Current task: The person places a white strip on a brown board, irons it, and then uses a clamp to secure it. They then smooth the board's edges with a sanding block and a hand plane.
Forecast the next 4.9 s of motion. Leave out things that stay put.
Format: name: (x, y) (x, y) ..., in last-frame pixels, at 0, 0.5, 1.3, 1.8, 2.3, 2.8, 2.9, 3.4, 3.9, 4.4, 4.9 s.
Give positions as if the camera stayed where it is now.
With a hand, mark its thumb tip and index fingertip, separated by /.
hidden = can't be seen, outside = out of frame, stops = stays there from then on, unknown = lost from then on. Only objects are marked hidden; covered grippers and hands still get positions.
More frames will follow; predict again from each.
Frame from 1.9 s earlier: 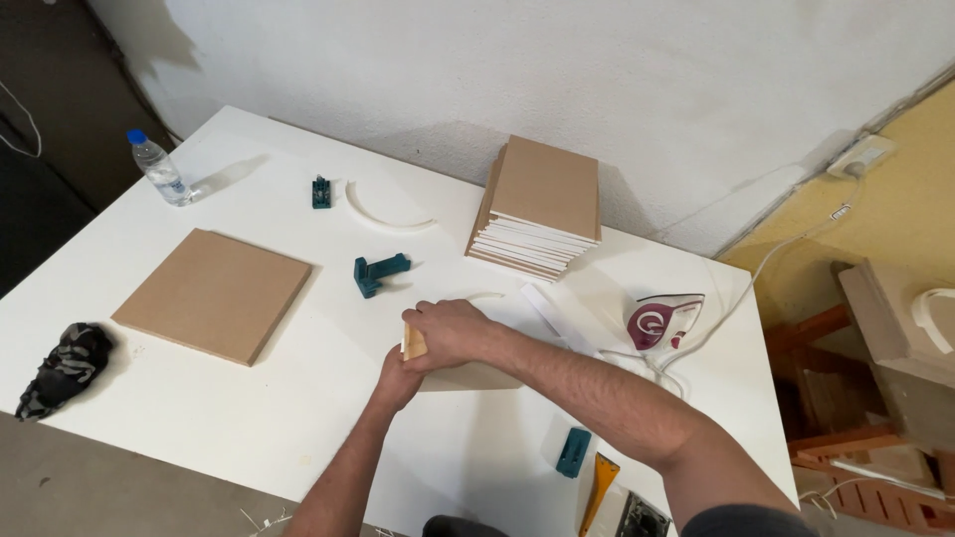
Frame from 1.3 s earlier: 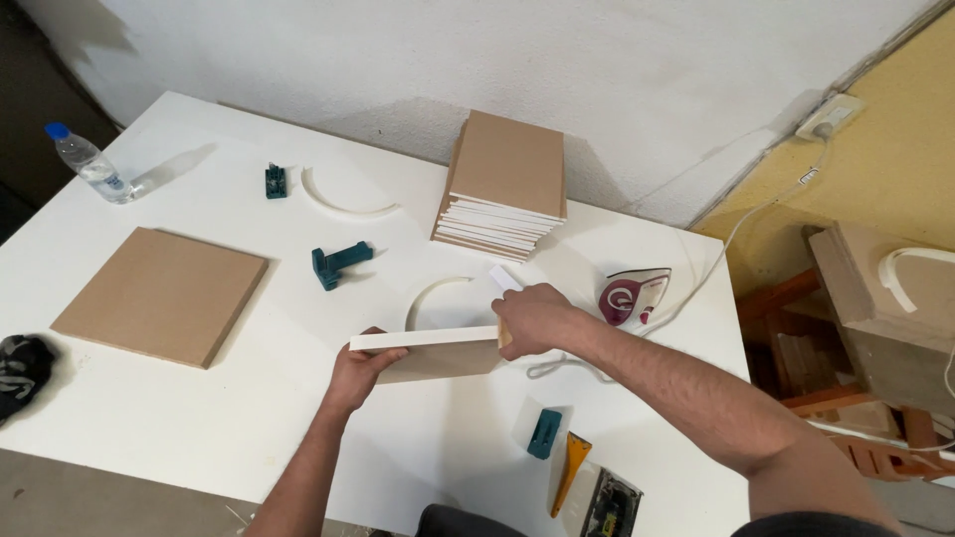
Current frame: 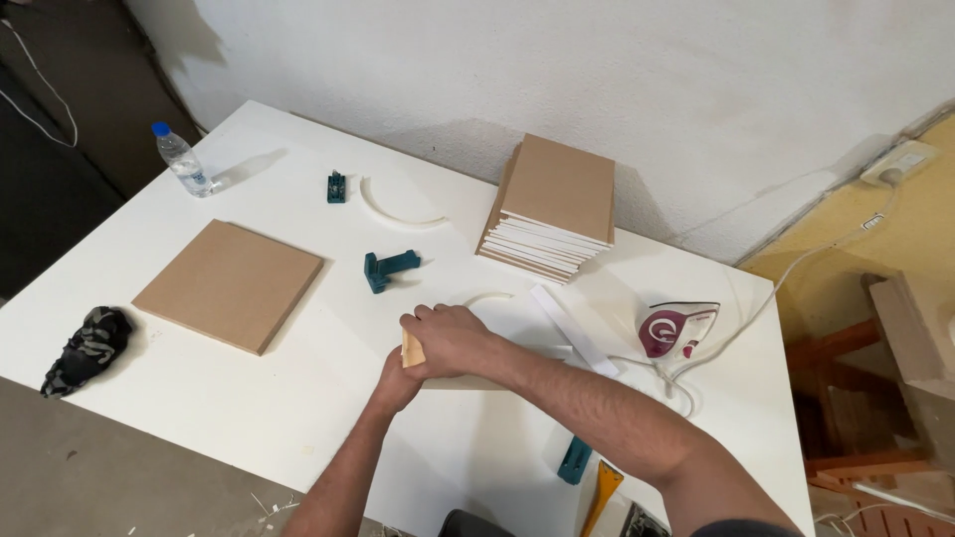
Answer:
brown board with white edge strip: (463, 382) (475, 366) (498, 364) (492, 370) (469, 354) (465, 349) (466, 347) (473, 359) (499, 369) (494, 377) (505, 369)
small wooden block: (412, 348) (538, 351) (684, 476) (687, 484) stops
large teal end cutter with knob: (389, 268) (389, 268) (389, 268) (389, 268) (382, 262) (369, 287) (371, 288) (437, 237) (553, 314) (557, 338) (556, 344)
left hand: (442, 363)/(436, 352) (447, 365)/(437, 358) (447, 353)/(442, 356) (439, 368)/(434, 351) (390, 286)/(381, 279) (374, 301)/(351, 300) (383, 311)/(358, 301) (443, 265)/(438, 256) (549, 332)/(528, 322) (539, 363)/(528, 340) (534, 355)/(526, 339)
right hand: (405, 378)/(405, 326) (539, 375)/(533, 335) (669, 480)/(694, 464) (536, 375)/(544, 380) (534, 368)/(538, 363) (533, 368)/(536, 360) (533, 368)/(537, 359) (537, 374)/(537, 365) (533, 366)/(535, 364) (532, 365)/(540, 370) (605, 330)/(572, 342)

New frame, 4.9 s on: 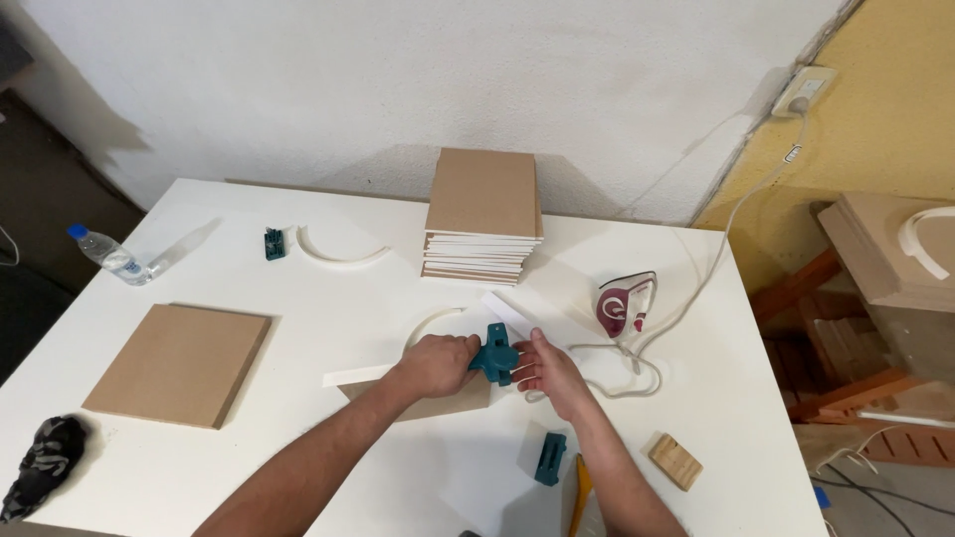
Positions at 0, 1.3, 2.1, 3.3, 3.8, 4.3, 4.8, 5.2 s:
large teal end cutter with knob: (494, 355) (444, 319) (463, 329) (443, 338) (446, 342) (444, 338) (440, 315) (441, 311)
left hand: (474, 371)/(467, 356) (465, 326)/(456, 300) (466, 335)/(466, 315) (461, 343)/(462, 302) (464, 345)/(469, 308) (472, 341)/(472, 310) (468, 326)/(460, 307) (467, 326)/(451, 316)
right hand: (537, 330)/(514, 349) (522, 349)/(517, 342) (475, 338)/(461, 328) (454, 358)/(449, 342) (455, 361)/(454, 342) (477, 344)/(478, 333) outside (454, 343)/(468, 309)

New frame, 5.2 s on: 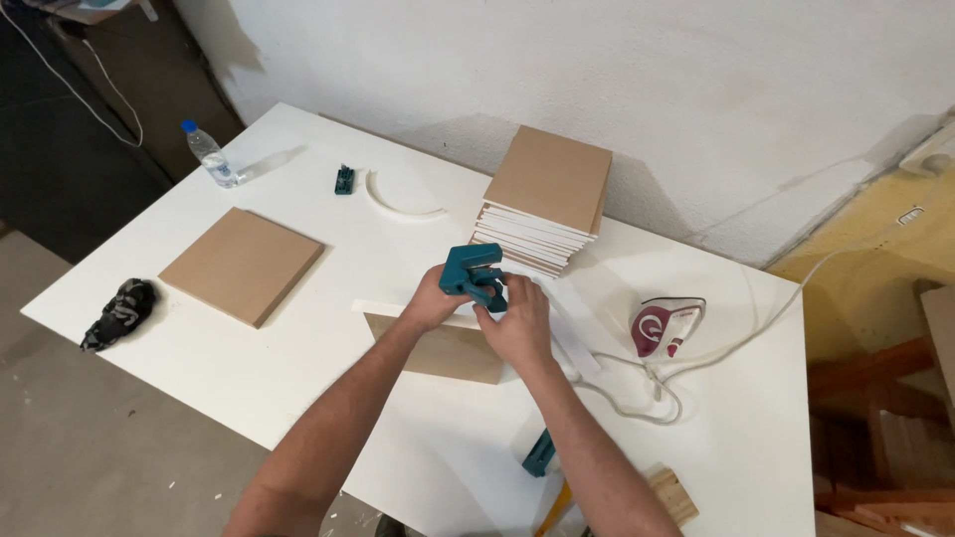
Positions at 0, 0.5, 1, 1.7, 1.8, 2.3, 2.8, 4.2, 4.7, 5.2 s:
brown board with white edge strip: (442, 346) (431, 352) (431, 350) (426, 352) (426, 354) (426, 351) (426, 351) (420, 341) (419, 342) (423, 381)
large teal end cutter with knob: (473, 274) (531, 279) (376, 338) (371, 321) (375, 315) (376, 316) (368, 315) (180, 377) (126, 490) (265, 380)
left hand: (493, 295)/(481, 283) (465, 347)/(492, 296) (376, 330)/(374, 319) (380, 338)/(379, 328) (379, 338)/(379, 329) (350, 335)/(360, 328) (362, 288)/(364, 307) (156, 395)/(127, 379) (116, 441)/(128, 462) (248, 377)/(248, 386)
right hand: (477, 310)/(499, 281) (511, 310)/(543, 285) (368, 360)/(385, 334) (367, 345)/(378, 318) (370, 337)/(380, 310) (377, 340)/(395, 323) (373, 337)/(389, 323) (375, 289)/(404, 310) (360, 313)/(391, 310) (439, 400)/(432, 384)

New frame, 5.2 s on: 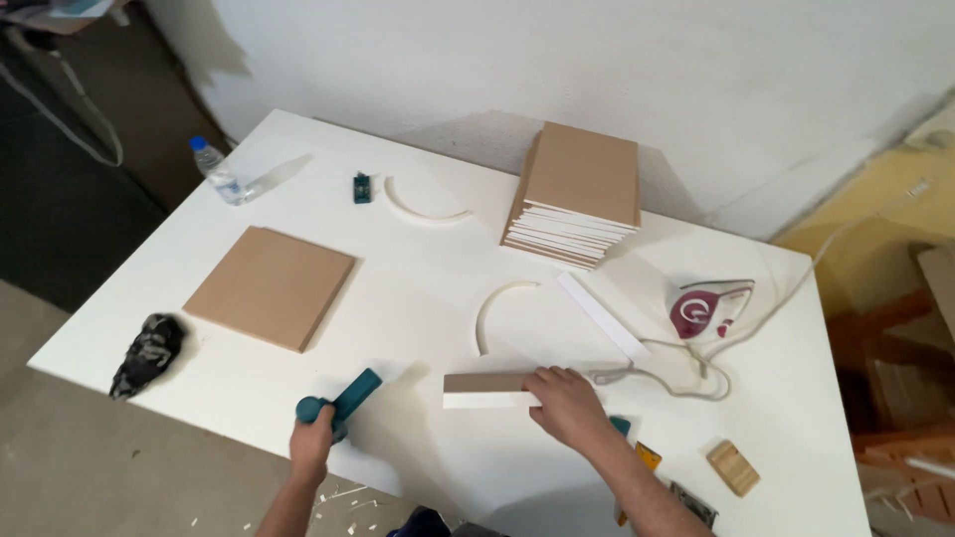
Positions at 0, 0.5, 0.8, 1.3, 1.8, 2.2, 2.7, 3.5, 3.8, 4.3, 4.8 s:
brown board with white edge strip: (510, 391) (512, 451) (509, 482) (512, 471) (508, 468) (514, 472) stops
large teal end cutter with knob: (337, 407) (416, 289) (436, 287) stops
small teal edge trimmer: (619, 427) (619, 427) (619, 427) (619, 427) (617, 428) outside outside outside outside outside outside
left hand: (328, 408)/(321, 416) (414, 280)/(392, 286) (483, 386)/(495, 357) (544, 532)/(580, 510) outside/(577, 505) stops
right hand: (537, 408)/(528, 394) (527, 506)/(525, 489) outside/(513, 522) outside/(531, 534) (610, 434)/(644, 436) outside outside outside outside outside outside

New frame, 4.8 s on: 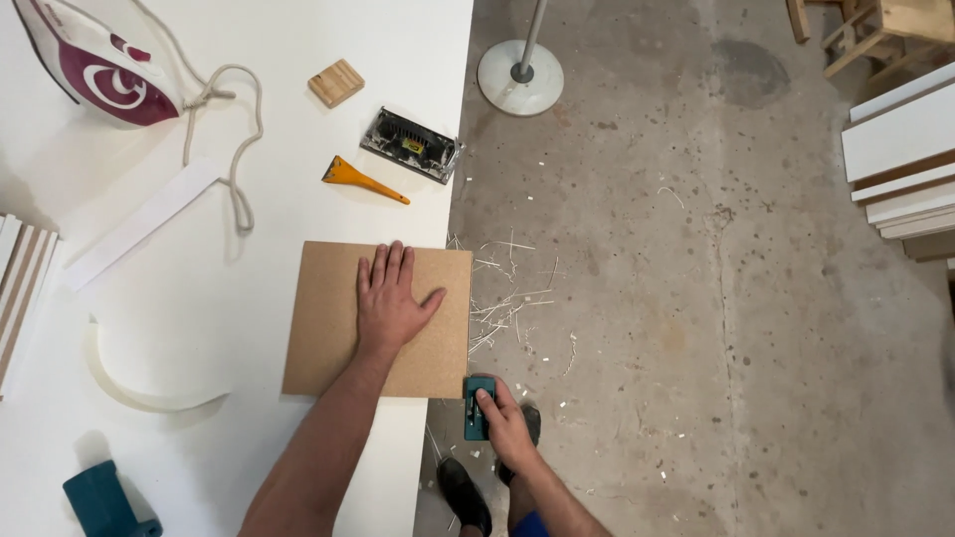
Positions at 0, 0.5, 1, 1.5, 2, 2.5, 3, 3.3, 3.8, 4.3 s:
small teal edge trimmer: (477, 407) (473, 397) (478, 273) (527, 226) (540, 248) (504, 223) (377, 210) stops
black hand sanding block: (409, 145) (409, 145) (409, 145) (409, 145) (409, 145) (409, 145) (396, 138) (459, 137) (491, 379) (475, 295)
right hand: (482, 390)/(472, 385) (474, 379)/(467, 376) (473, 254)/(473, 261) (521, 222)/(530, 221) (530, 235)/(543, 241) (494, 220)/(509, 204) (398, 152)/(407, 116) (463, 110)/(463, 127) (503, 365)/(501, 362) (484, 276)/(491, 276)

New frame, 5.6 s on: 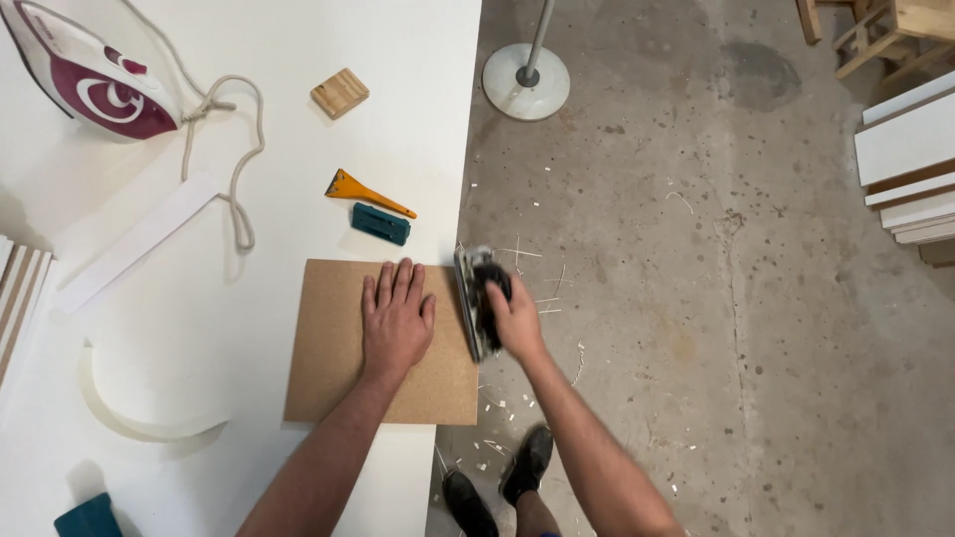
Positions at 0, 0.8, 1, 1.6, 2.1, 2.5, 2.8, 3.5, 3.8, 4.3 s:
black hand sanding block: (483, 301) (486, 299) (478, 422) (469, 204) (411, 172) stops
yellow scraper: (366, 192) (366, 192) (366, 192) (366, 192) (366, 192) (349, 197) (418, 207) (460, 469) (464, 450) (475, 383)
right hand: (487, 281)/(493, 280) (490, 289)/(495, 288) (485, 413)/(492, 402) (473, 185)/(486, 187) (361, 185)/(379, 164) (364, 205)/(374, 194) (413, 243)/(423, 213) (462, 464)/(450, 465) (465, 441)/(455, 444) (473, 373)/(469, 381)

